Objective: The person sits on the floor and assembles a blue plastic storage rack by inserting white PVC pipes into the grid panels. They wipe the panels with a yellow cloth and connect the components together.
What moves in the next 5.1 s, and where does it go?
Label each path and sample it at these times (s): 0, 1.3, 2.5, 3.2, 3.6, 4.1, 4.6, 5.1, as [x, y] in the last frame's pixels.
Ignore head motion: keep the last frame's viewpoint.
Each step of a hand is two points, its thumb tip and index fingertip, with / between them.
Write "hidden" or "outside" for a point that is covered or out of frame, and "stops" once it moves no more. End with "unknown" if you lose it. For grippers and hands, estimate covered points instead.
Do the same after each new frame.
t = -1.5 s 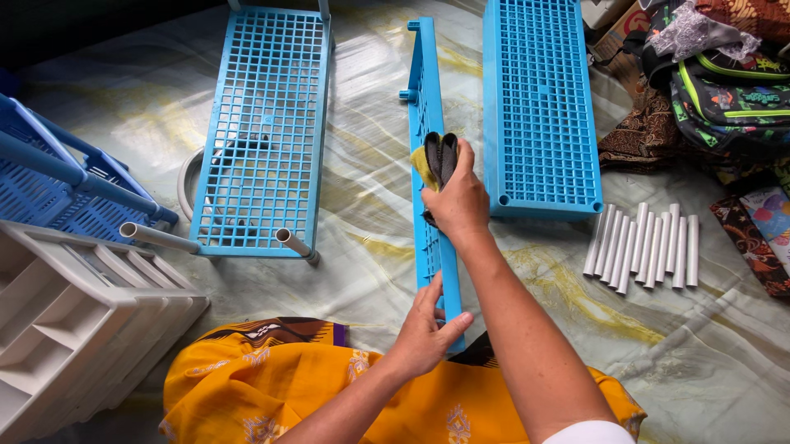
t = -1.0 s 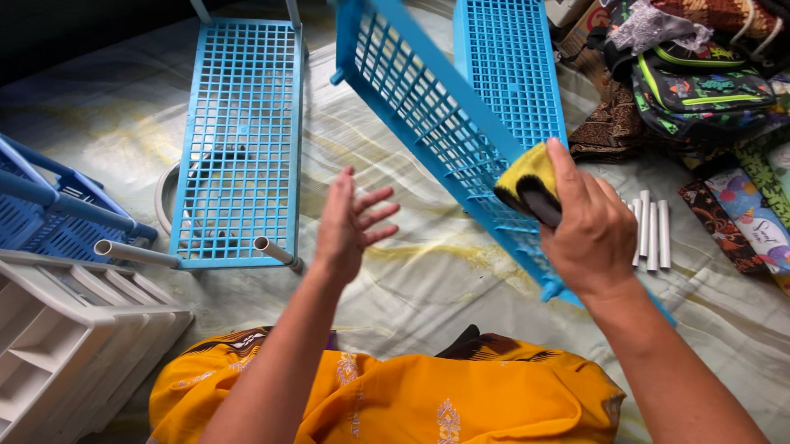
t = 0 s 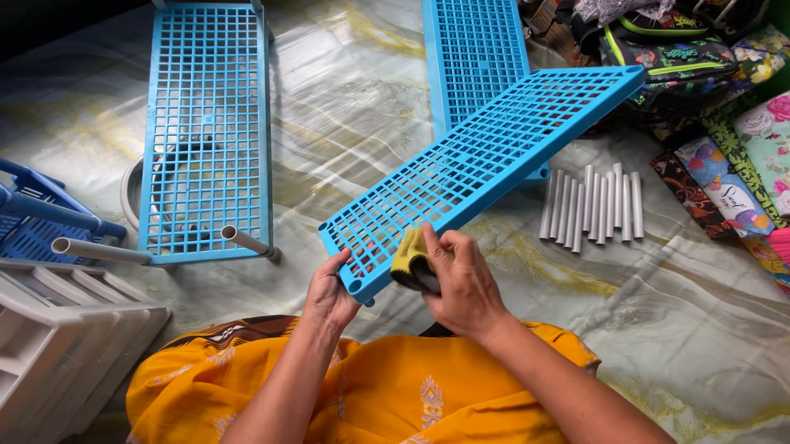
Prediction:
blue plastic grid panel: [465, 163] [410, 145] [406, 147] [379, 149] [370, 149] stops
yellow and black cloth: [415, 260] [499, 224] [453, 258] [404, 272] [420, 232] [384, 229] [428, 224] [456, 223]
left hand: [347, 251]/[361, 242] [333, 257]/[347, 251] [387, 221]/[390, 213] [348, 244]/[348, 223] [339, 256]/[331, 229] [335, 252]/[335, 232] [329, 255]/[323, 238] [307, 255]/[298, 240]
right hand: [435, 281]/[437, 221] [478, 244]/[480, 218] [441, 264]/[484, 237] [400, 280]/[421, 251] [424, 247]/[434, 221] [389, 253]/[374, 220] [422, 222]/[426, 209] [466, 200]/[454, 197]

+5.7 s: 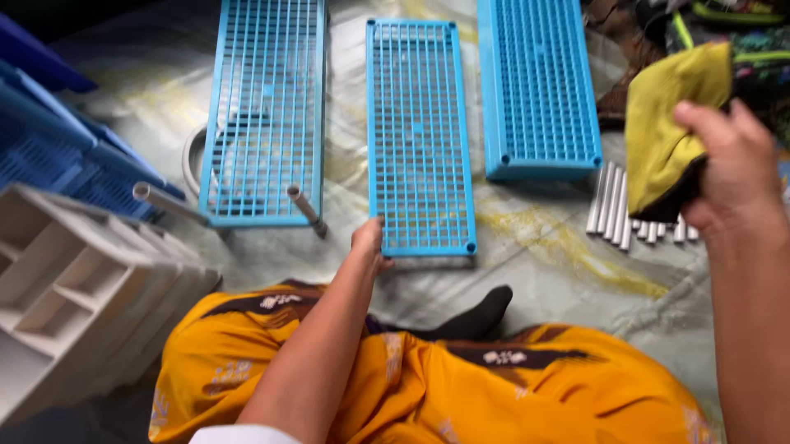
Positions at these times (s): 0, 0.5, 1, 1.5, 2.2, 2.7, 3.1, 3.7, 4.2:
blue plastic grid panel: [418, 131] [426, 131] [416, 118] [406, 110] [409, 103] [407, 99] [403, 102] [405, 110] [405, 119]
yellow and black cloth: [673, 127] [495, 188] [421, 236] [416, 213] [393, 227] [406, 212] [407, 216] [398, 225] [458, 221]
left hand: [385, 215]/[388, 225] [370, 235]/[369, 229] [370, 226]/[372, 217] [361, 217]/[370, 217] [358, 202]/[373, 206] [360, 206]/[372, 209] [362, 209]/[372, 210] [356, 208]/[372, 212] [366, 217]/[375, 212]
right hand: [682, 105]/[680, 82] [492, 197]/[500, 175] [423, 262]/[423, 227] [415, 232]/[415, 203] [401, 247]/[393, 218] [405, 230]/[407, 201] [405, 238]/[406, 208] [398, 243]/[399, 217] [449, 231]/[464, 218]

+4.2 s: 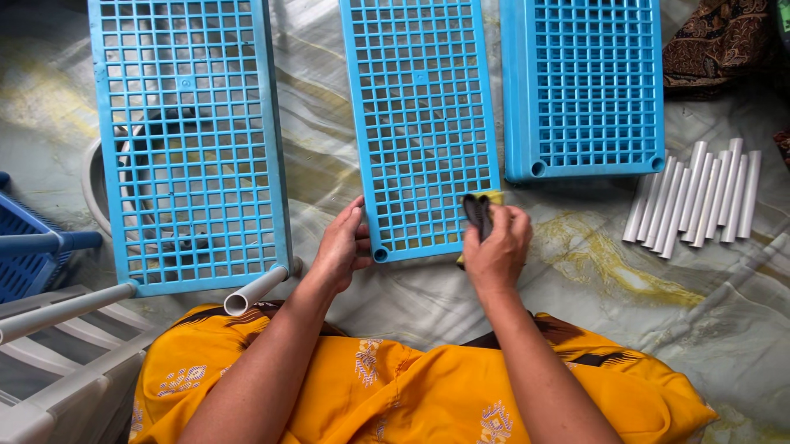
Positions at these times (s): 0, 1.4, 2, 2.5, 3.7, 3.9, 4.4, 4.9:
yellow and black cloth: [480, 212] [376, 195] [496, 203] [497, 227] [372, 202] [361, 200] [354, 159] [385, 156]
left hand: [356, 209]/[366, 195] [345, 190]/[380, 211] [371, 214]/[372, 202] [372, 217]/[358, 188] [331, 189]/[360, 190] [321, 189]/[364, 200] [370, 208]/[361, 185] [369, 209]/[356, 181]
right hand: [468, 225]/[488, 207] [374, 215]/[373, 184] [491, 201]/[512, 187] [493, 222]/[514, 212] [381, 222]/[366, 181] [368, 217]/[355, 178] [355, 180]/[341, 144] [392, 173]/[382, 142]

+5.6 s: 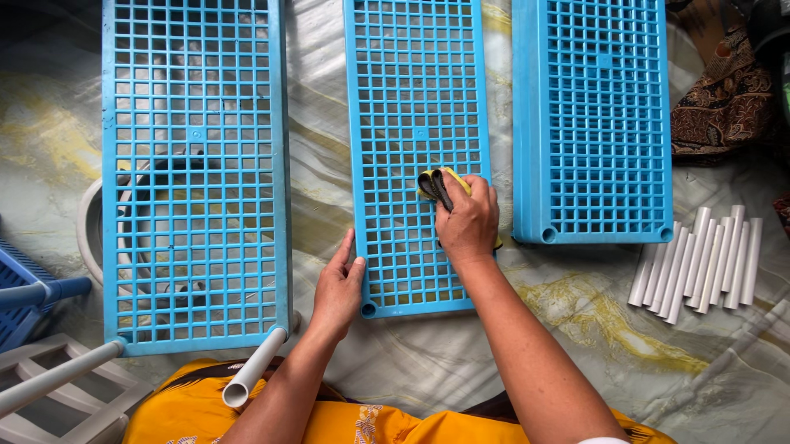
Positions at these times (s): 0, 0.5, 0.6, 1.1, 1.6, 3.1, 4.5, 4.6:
blue plastic grid panel: [420, 136] [422, 136] [422, 135] [417, 135] [427, 134] [428, 151] [413, 160] [414, 160]
yellow and black cloth: [439, 187] [454, 176] [420, 194] [349, 172] [501, 261] [410, 108] [483, 191] [488, 228]
left hand: [363, 262]/[349, 232] [363, 261]/[349, 232] [361, 263]/[350, 233] [361, 260]/[362, 247] [366, 256]/[370, 252] [393, 310]/[366, 248] [370, 293]/[334, 242] [370, 293]/[334, 243]
right hand: [444, 201]/[445, 172] [454, 187]/[465, 163] [423, 212]/[428, 180] [352, 190]/[339, 166] [496, 261]/[520, 247] [406, 124]/[425, 90] [478, 207]/[501, 185] [478, 241]/[497, 223]

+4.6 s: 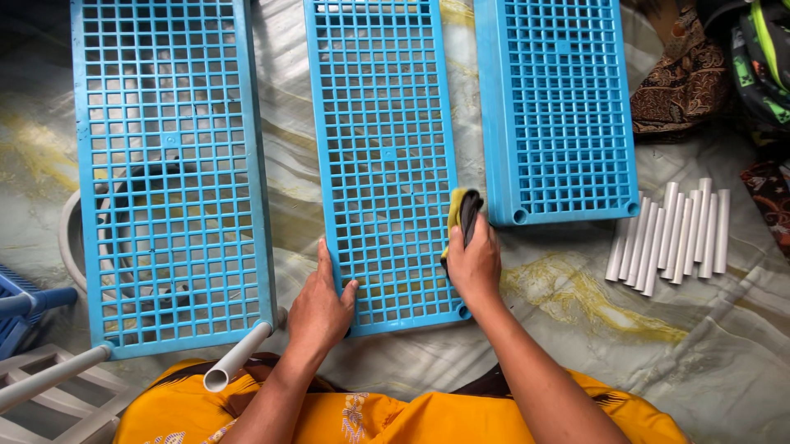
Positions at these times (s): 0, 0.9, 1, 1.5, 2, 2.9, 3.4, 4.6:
blue plastic grid panel: [388, 155] [393, 173] [396, 175] [399, 173] [399, 177] [395, 189] stops
yellow and black cloth: [463, 216] [416, 195] [450, 172] [358, 169] [407, 131] [346, 174] [307, 149] [321, 31]
left hand: [353, 284]/[316, 239] [347, 260]/[322, 213] [349, 264]/[325, 215] [352, 268]/[328, 219] [353, 267]/[326, 216] [358, 266]/[321, 220] [360, 266]/[322, 217] [365, 263]/[326, 208]
right hand: [454, 228]/[472, 211] [418, 217]/[429, 178] [436, 192]/[456, 159] [364, 189]/[361, 147] [409, 150]/[410, 113] [356, 197]/[344, 159] [328, 164]/[307, 125] [339, 58]/[327, 8]

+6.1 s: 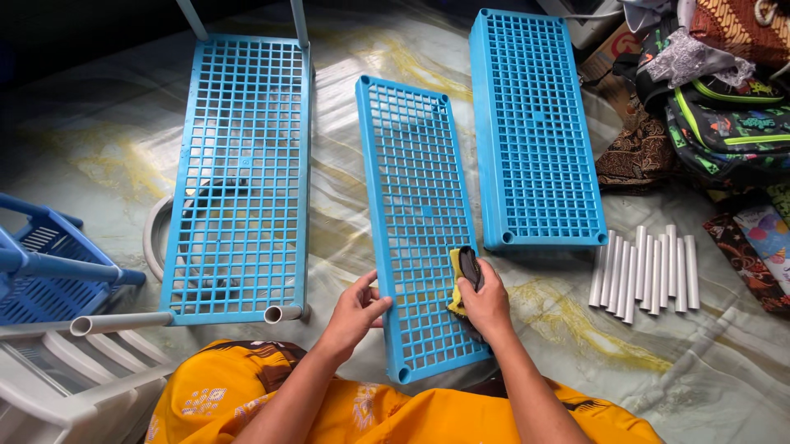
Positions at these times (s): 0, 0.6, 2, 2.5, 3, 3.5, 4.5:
blue plastic grid panel: [425, 215] [448, 178] [460, 209] [466, 239] [446, 234] [407, 217] [407, 209]
yellow and black cloth: [464, 276] [434, 368] [477, 329] [568, 352] [562, 353] [454, 388] [404, 160]
left hand: [389, 299]/[387, 270] [436, 259]/[433, 233] [455, 301]/[450, 270] [424, 294]/[435, 269] [390, 308]/[399, 291] [423, 280]/[393, 244] [433, 289]/[419, 257]
right hand: [461, 277]/[471, 257] [431, 385]/[444, 346] [472, 327]/[480, 304] [565, 349]/[597, 338] [543, 346]/[566, 322] [443, 394]/[468, 363] [397, 163]/[422, 138]

